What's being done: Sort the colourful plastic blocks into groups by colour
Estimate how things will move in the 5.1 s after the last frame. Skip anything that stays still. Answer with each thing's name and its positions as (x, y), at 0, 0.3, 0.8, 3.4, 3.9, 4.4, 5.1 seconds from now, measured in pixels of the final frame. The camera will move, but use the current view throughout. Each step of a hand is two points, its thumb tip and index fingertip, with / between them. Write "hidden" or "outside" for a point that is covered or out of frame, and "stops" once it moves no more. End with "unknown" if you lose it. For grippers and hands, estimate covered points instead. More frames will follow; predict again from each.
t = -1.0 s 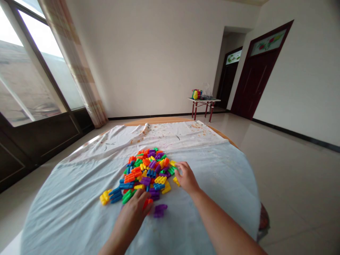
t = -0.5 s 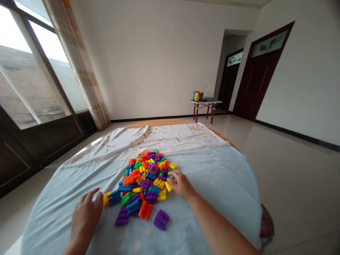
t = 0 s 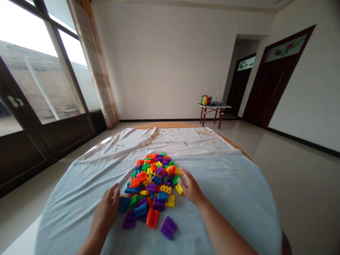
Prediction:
purple plastic block: (169, 227) (169, 229) (161, 215) stops
right hand: (179, 180)/(178, 172) (172, 237)/(176, 221) (178, 190)/(180, 192) (204, 154)/(204, 152) (198, 151)/(202, 148) (220, 160)/(223, 157) (187, 183)/(192, 186)

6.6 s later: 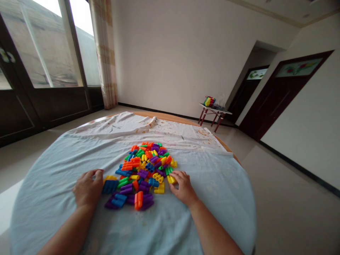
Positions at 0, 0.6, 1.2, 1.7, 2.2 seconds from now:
yellow three-tube block: (172, 179) (178, 180) (185, 151) stops
right hand: (171, 184)/(169, 175) (177, 184)/(175, 176) (184, 155)/(183, 151) (177, 157)/(175, 154) (144, 168)/(150, 155)

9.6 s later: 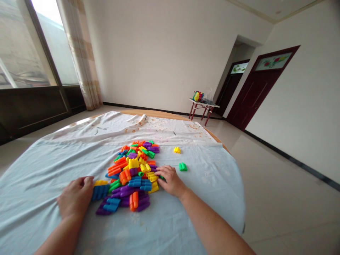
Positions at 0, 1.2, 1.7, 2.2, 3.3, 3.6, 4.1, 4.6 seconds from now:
yellow four-tube block: (152, 176) (166, 170) (176, 157) (176, 152) (179, 156) stops
right hand: (158, 180)/(154, 175) (173, 173)/(168, 170) (177, 162)/(175, 154) (177, 155)/(174, 151) (182, 155)/(178, 150) (181, 155)/(175, 152) (182, 157)/(179, 152) (181, 157)/(179, 153)

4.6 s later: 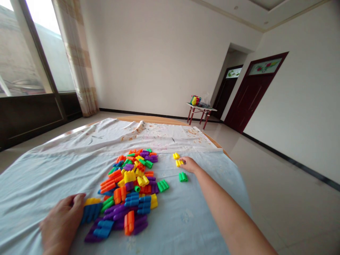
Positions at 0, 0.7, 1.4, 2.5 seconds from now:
right hand: (181, 166)/(178, 161) (189, 165)/(185, 162) (179, 174)/(173, 172) (190, 173)/(186, 171)

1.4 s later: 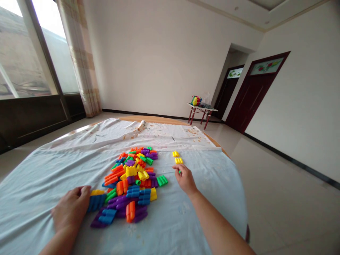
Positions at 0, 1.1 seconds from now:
right hand: (177, 170)/(172, 168) (188, 170)/(184, 168)

